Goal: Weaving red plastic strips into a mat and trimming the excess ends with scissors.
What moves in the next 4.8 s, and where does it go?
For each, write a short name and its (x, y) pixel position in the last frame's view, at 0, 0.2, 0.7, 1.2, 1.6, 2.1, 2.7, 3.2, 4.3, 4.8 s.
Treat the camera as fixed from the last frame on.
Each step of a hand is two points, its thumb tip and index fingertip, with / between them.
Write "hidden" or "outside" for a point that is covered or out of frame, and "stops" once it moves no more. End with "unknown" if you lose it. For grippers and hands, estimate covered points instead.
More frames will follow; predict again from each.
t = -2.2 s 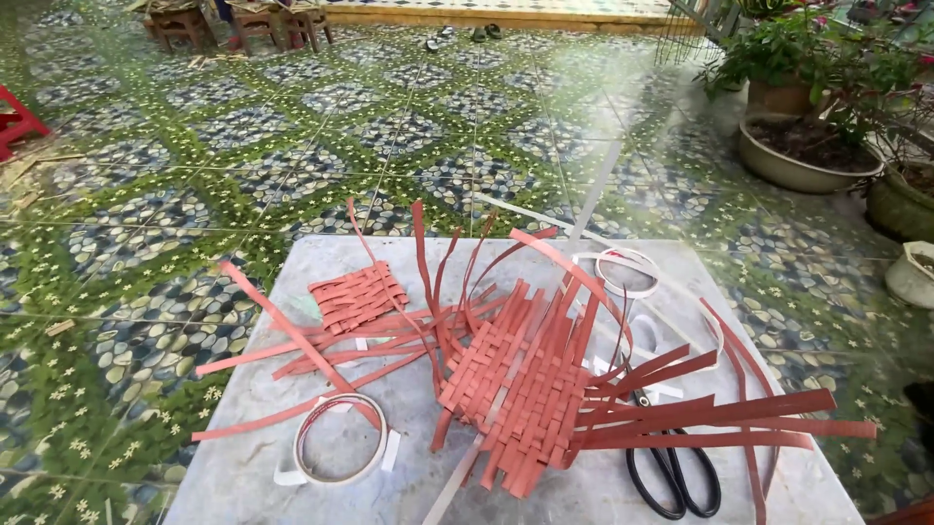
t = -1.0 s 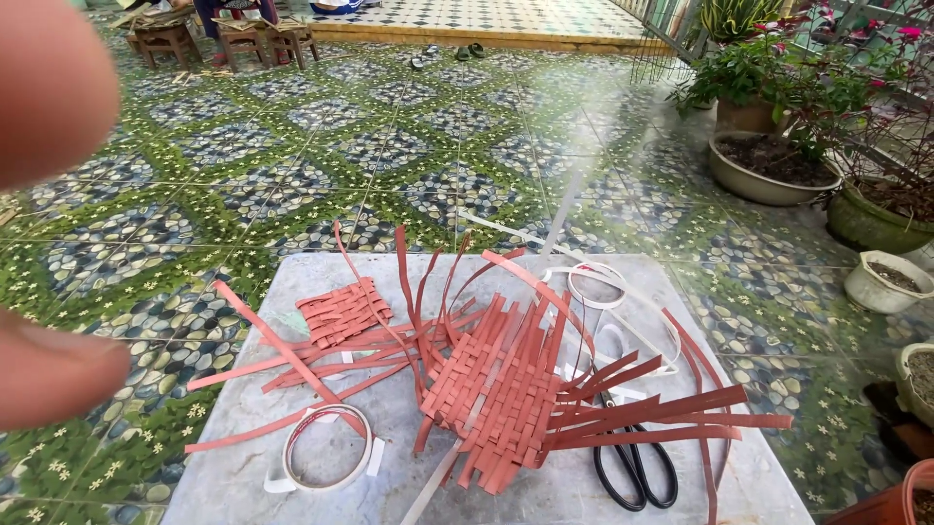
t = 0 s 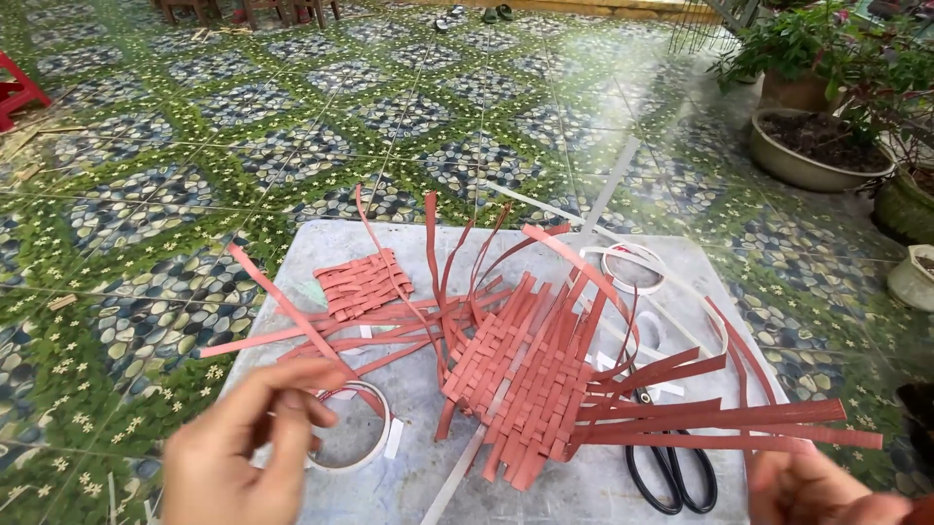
large woven red strip mat with long loose ends: (521, 386) (521, 386) (522, 390) (515, 410) (508, 407) (515, 407) (505, 403) (510, 417) (505, 417) (499, 419)
left hand: (319, 408)/(361, 382) (436, 446)/(457, 374) (518, 467)/(514, 461) (550, 480)/(533, 453) (549, 464)/(565, 429) (599, 458)/(622, 388) (577, 417)/(610, 366) (604, 464)/(625, 376) (606, 460)/(649, 384) (581, 427)/(606, 398)
right hand: (736, 483)/(729, 478) (632, 467)/(671, 488) (676, 470)/(684, 463) (661, 492)/(697, 491) (671, 467)/(710, 402) (633, 381)/(625, 374) (643, 401)/(620, 370) (663, 359)/(657, 332) (728, 371)/(699, 322) (699, 374)/(691, 330)

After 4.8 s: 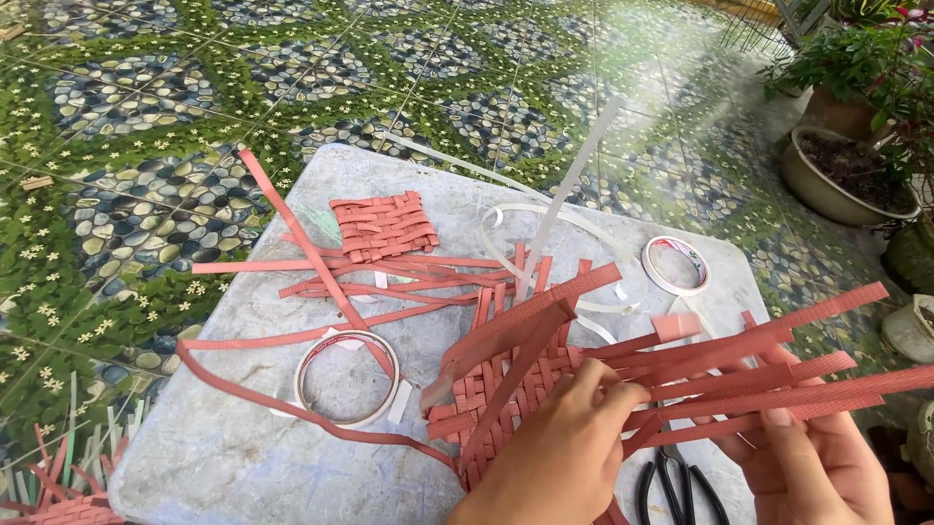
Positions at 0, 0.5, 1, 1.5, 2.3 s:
large woven red strip mat with long loose ends: (511, 401) (507, 402) (513, 401) (517, 405) (534, 403)
left hand: (611, 431)/(643, 405) (618, 457)/(670, 452) (625, 457)/(676, 454) (712, 418)/(758, 370) (774, 373)/(771, 378)
right hand: (770, 403)/(760, 349) (773, 412)/(754, 353) (766, 406)/(750, 360) (777, 400)/(754, 373) (793, 404)/(778, 374)

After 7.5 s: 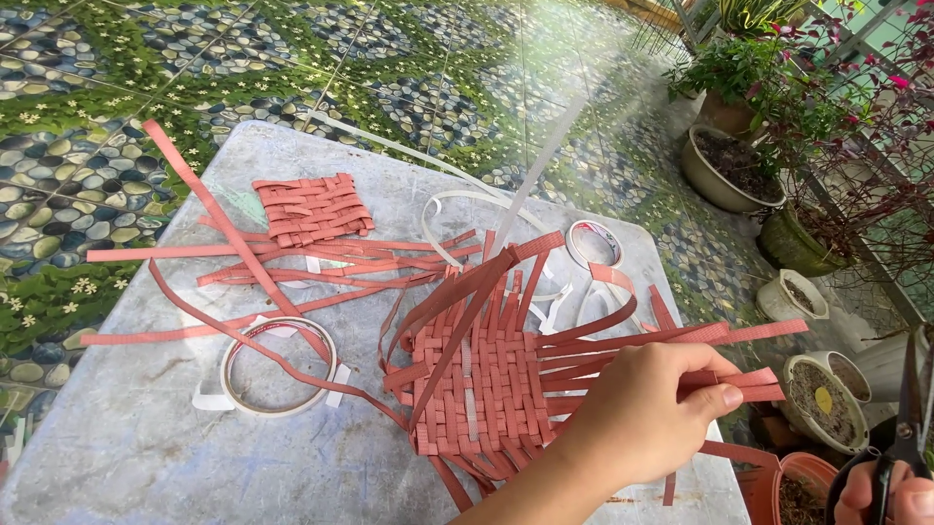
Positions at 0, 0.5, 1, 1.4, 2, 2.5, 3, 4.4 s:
black scissors: (902, 437) (884, 418) (824, 417) (819, 417) (805, 408) stops
left hand: (737, 396)/(740, 396) (699, 378)/(715, 377) (708, 377)/(711, 387) (712, 379)/(712, 388) (708, 387)/(721, 394) (713, 382)/(714, 378) (705, 371)/(711, 380) (722, 388)/(730, 398)
right hand: (919, 471)/(845, 487) (794, 463)/(797, 458) (726, 422)/(726, 433) (743, 410)/(730, 427) (744, 393)/(733, 407) (744, 397)/(735, 416) stops

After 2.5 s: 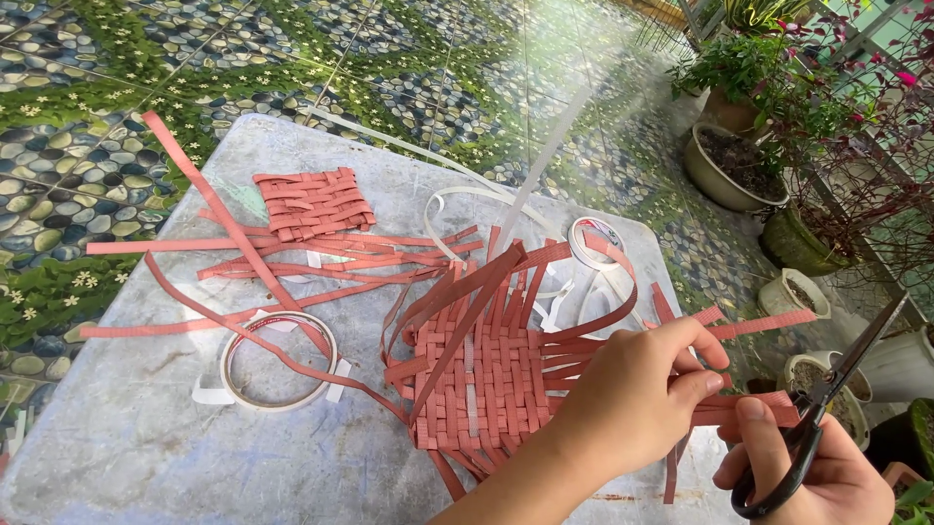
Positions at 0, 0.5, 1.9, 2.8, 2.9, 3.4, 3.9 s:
black scissors: (814, 407) (813, 412) (815, 407) (868, 319) (868, 322) (866, 335) (873, 338)
left hand: (717, 378)/(718, 374) (709, 368)/(715, 376) (726, 384)/(734, 394) (726, 408)/(706, 394) (725, 413)/(706, 372) (736, 372)/(746, 356) (738, 372)/(731, 373)
right hand: (748, 393)/(738, 413) (744, 391)/(738, 408) (744, 394)/(736, 411) (787, 328)/(788, 339) (782, 332)/(791, 341) (782, 348)/(794, 350) (790, 352)/(799, 351)

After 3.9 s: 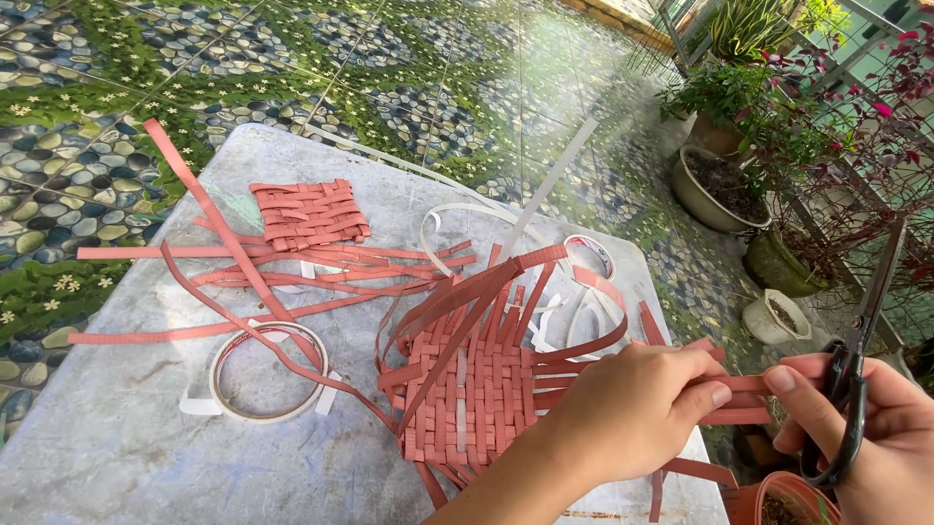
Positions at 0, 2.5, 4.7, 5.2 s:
black scissors: (851, 360) (789, 447) hidden hidden
left hand: (723, 391)/(717, 392) (738, 390)/(706, 414) unknown
right hand: (773, 373)/(781, 372) (775, 471)/(760, 484) unknown

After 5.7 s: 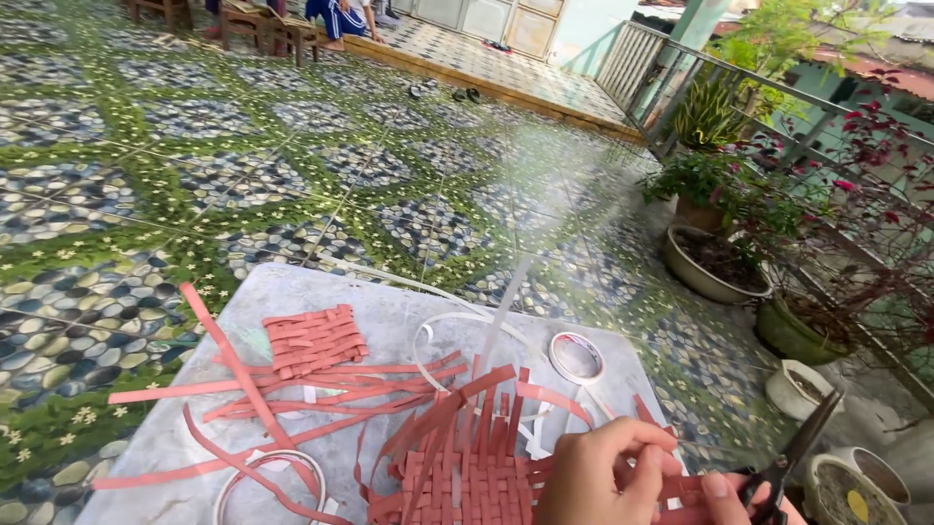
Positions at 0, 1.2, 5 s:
large woven red strip mat with long loose ends: (464, 496) (447, 509) outside
left hand: (651, 451)/(674, 452) (594, 469)/(575, 478) (704, 453)/(711, 464)

